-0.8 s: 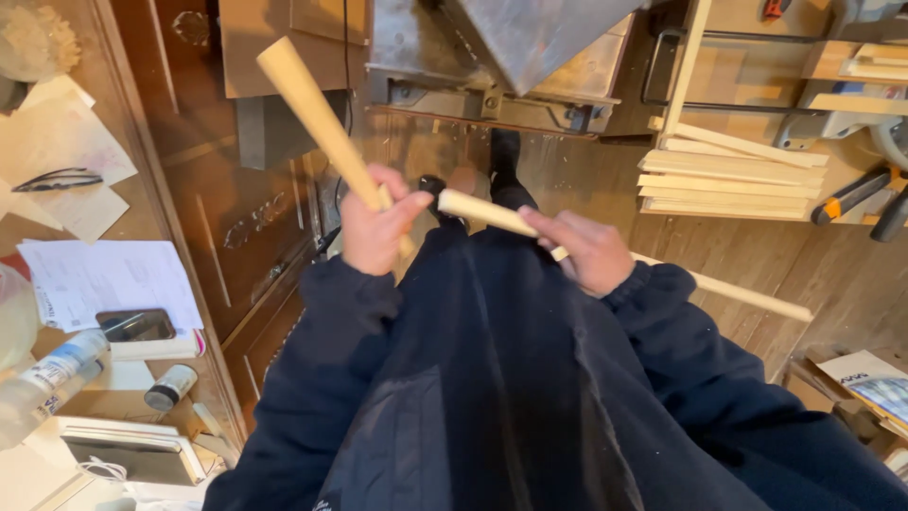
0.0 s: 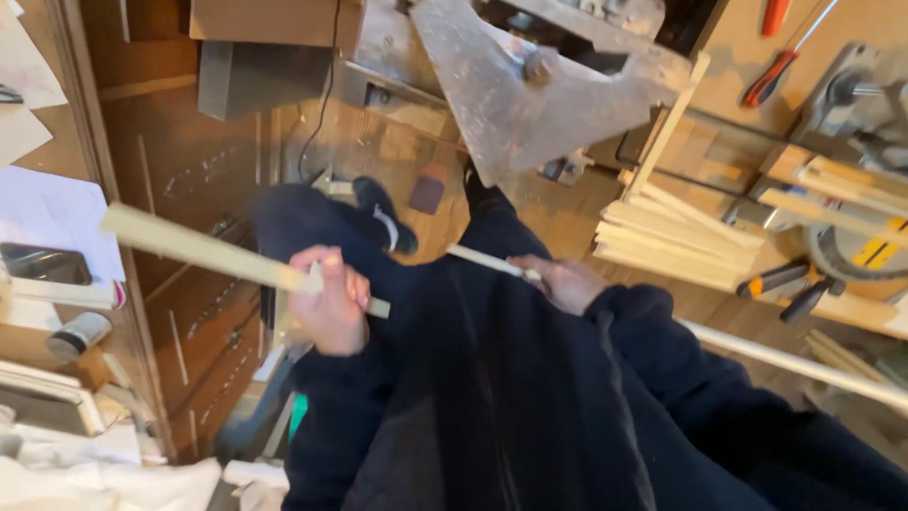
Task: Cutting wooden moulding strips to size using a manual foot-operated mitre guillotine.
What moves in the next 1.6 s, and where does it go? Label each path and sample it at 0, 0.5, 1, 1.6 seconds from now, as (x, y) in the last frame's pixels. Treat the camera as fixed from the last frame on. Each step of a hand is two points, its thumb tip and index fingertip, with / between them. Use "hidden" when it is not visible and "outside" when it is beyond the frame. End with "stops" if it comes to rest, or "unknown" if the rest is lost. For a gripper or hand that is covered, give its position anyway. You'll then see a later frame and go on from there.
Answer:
short wooden moulding strip: (244, 264) (197, 326) (182, 290) (160, 251)
long wooden moulding strip: (691, 329) (710, 355) (691, 360) (664, 353)
left hand: (331, 257)/(334, 257) (313, 284)/(310, 277) (307, 262)/(303, 257) (294, 237)/(287, 233)
right hand: (527, 281)/(510, 261) (532, 283)/(515, 261) (518, 288)/(504, 265) (497, 279)/(485, 256)

